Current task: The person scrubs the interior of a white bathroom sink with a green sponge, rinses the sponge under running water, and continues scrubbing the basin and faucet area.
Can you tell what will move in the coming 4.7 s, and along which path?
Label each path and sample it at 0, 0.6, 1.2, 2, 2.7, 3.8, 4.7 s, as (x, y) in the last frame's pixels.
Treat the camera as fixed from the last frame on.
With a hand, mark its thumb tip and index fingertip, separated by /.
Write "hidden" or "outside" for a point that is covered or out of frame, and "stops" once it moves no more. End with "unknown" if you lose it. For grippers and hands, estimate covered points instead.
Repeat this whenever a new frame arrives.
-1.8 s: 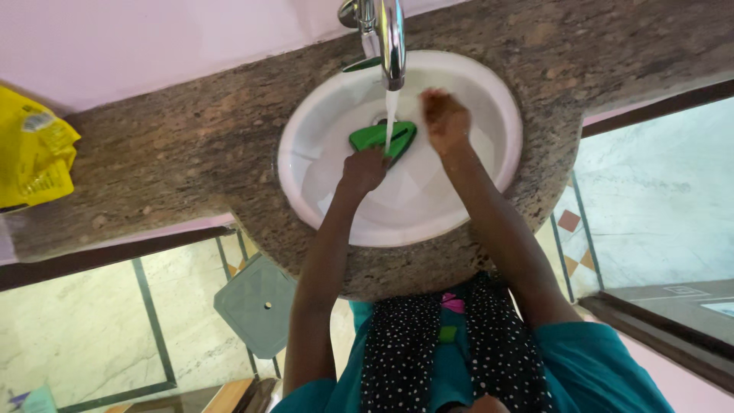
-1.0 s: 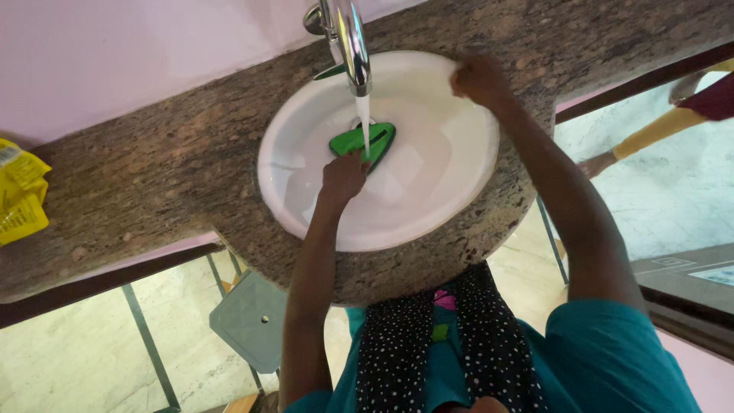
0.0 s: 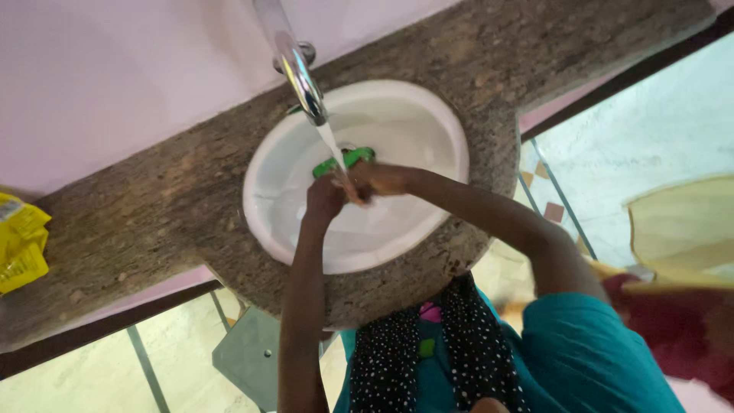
green scrub sponge with handle: (345, 164) (345, 164) (345, 164) (345, 164) (345, 164) (345, 164) (331, 231)
left hand: (343, 186)/(340, 184) (347, 181)/(337, 177) (337, 183)/(334, 184) (328, 174)/(330, 160) (351, 178)/(345, 176) (323, 180)/(322, 172) (302, 176)/(302, 166)
right hand: (354, 184)/(363, 194) (377, 139)/(383, 139) (341, 179)/(337, 175) (337, 162)/(332, 159) (338, 139)/(339, 125) (336, 153)/(336, 143) (354, 216)/(350, 208)

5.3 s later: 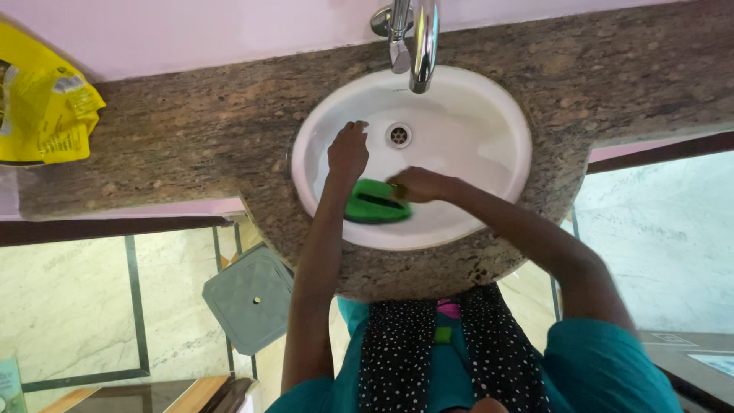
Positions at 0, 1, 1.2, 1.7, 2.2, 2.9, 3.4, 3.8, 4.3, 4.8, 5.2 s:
green scrub sponge with handle: (376, 202) (405, 164) (402, 196) (396, 151) (427, 169) (428, 157) (427, 158) (409, 173) (371, 177) (456, 204) (399, 167)
left hand: (364, 136)/(365, 126) (366, 132)/(366, 125) (373, 137)/(372, 129) (362, 127)/(365, 122) (408, 167)/(404, 158) (409, 175)/(412, 154) (404, 168)/(411, 155) (412, 180)/(410, 131) (377, 160)/(365, 158) (440, 184)/(439, 175) (407, 163)/(407, 152)
right hand: (399, 193)/(395, 186) (426, 172)/(422, 158) (420, 184)/(410, 173) (413, 163)/(395, 139) (437, 174)/(415, 158) (432, 141)/(419, 144) (431, 137)/(419, 140) (431, 165)/(420, 162) (444, 143)/(442, 138) (451, 125)/(451, 121) (452, 122)/(451, 123)

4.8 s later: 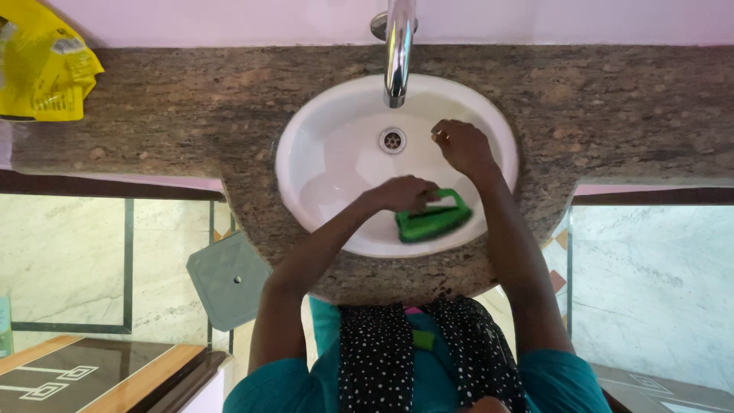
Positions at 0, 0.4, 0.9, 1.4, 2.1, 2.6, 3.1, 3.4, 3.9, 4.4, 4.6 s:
green scrub sponge with handle: (432, 218) (383, 173) (386, 182) (394, 191) (391, 155) (391, 155) (391, 155) (386, 157) (375, 150) (342, 164) (363, 200)
left hand: (422, 196)/(424, 187) (394, 170)/(396, 159) (398, 175)/(398, 160) (399, 183)/(406, 168) (396, 124)/(398, 118) (397, 123)/(401, 117) (398, 126)/(400, 117) (388, 120)/(390, 119) (323, 97)/(326, 96) (315, 89)/(317, 88) (313, 89)/(314, 87)
right hand: (436, 138)/(437, 135) (437, 136)/(437, 136) (433, 140)/(434, 140) (431, 143)/(432, 142) (430, 136)/(430, 134) (424, 143)/(423, 140) (416, 156)/(411, 136) (413, 160)/(406, 138) (395, 170)/(391, 128) (362, 174)/(356, 147) (381, 216)/(378, 186)

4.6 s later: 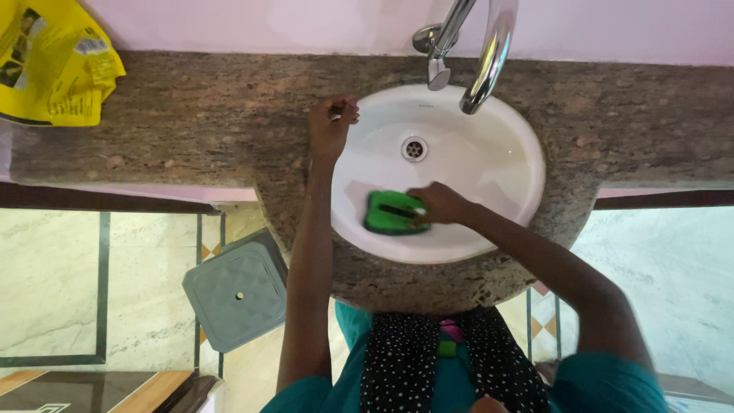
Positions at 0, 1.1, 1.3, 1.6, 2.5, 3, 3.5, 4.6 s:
green scrub sponge with handle: (395, 212) (402, 213) (374, 160) (442, 181) (410, 179) (413, 141) (425, 124) (429, 123)
left hand: (353, 103)/(353, 101) (378, 119)/(379, 118) (377, 117)/(380, 118) (377, 118)/(382, 120) (384, 131)/(381, 135) (389, 132)/(384, 129) (404, 141)/(396, 136) (404, 142)/(399, 132)
right hand: (411, 228)/(406, 198) (420, 232)/(428, 212) (391, 183)/(404, 168) (455, 205)/(464, 186) (424, 184)/(431, 172) (433, 162)/(436, 148) (436, 156)/(442, 145) (435, 157)/(442, 146)

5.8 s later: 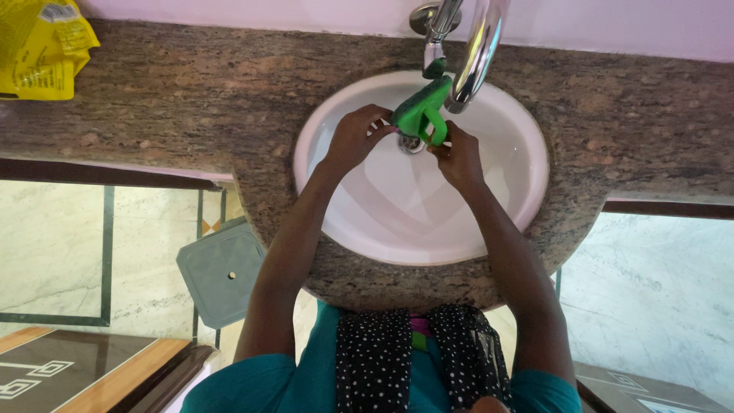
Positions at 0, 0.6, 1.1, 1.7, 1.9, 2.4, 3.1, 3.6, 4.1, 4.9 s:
green scrub sponge with handle: (422, 111) (422, 112) (423, 112) (413, 166) (415, 162) (418, 159) (402, 174) (428, 154) (401, 141) (359, 142)
left hand: (395, 130)/(391, 118) (396, 132)/(392, 120) (397, 131)/(393, 119) (395, 125)/(388, 108) (403, 123)/(397, 109) (414, 123)/(409, 111) (417, 117)/(416, 98) (392, 122)/(385, 114) (369, 86)/(372, 82) (336, 65)/(347, 66)
right hand: (429, 147)/(437, 134) (430, 147)/(438, 137) (431, 146)/(439, 135) (427, 168)/(431, 159) (426, 165)/(435, 161) (427, 162)/(439, 158) (415, 181)/(411, 151) (442, 162)/(447, 145) (407, 164)/(409, 125) (368, 157)/(366, 126)

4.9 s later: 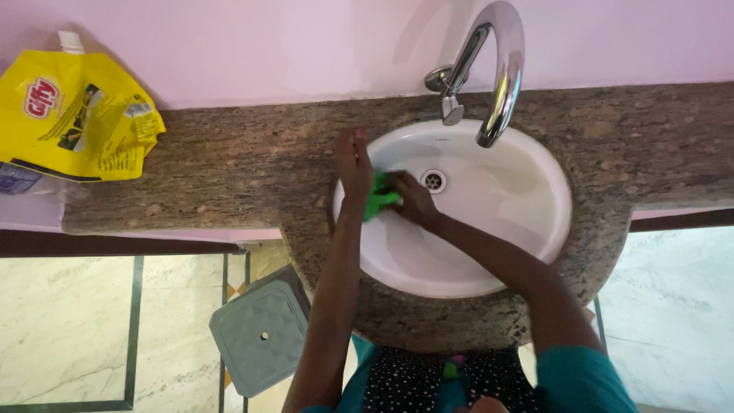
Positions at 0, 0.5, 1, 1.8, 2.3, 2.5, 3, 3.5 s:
green scrub sponge with handle: (380, 195) (449, 194) (395, 248) (395, 197) (388, 223) (404, 194) (381, 224) (448, 216)
left hand: (359, 133)/(367, 132) (353, 133)/(363, 137) (359, 133)/(367, 141) (359, 131)/(366, 137) (358, 131)/(366, 134) (363, 135)/(370, 137) (366, 137)/(372, 141) (379, 143)/(380, 146)
right hand: (389, 208)/(385, 180) (469, 183)/(467, 180) (395, 236)/(399, 226) (395, 195)/(402, 195) (395, 215)/(397, 213) (402, 190)/(407, 188) (381, 216)/(391, 209) (437, 215)/(455, 214)

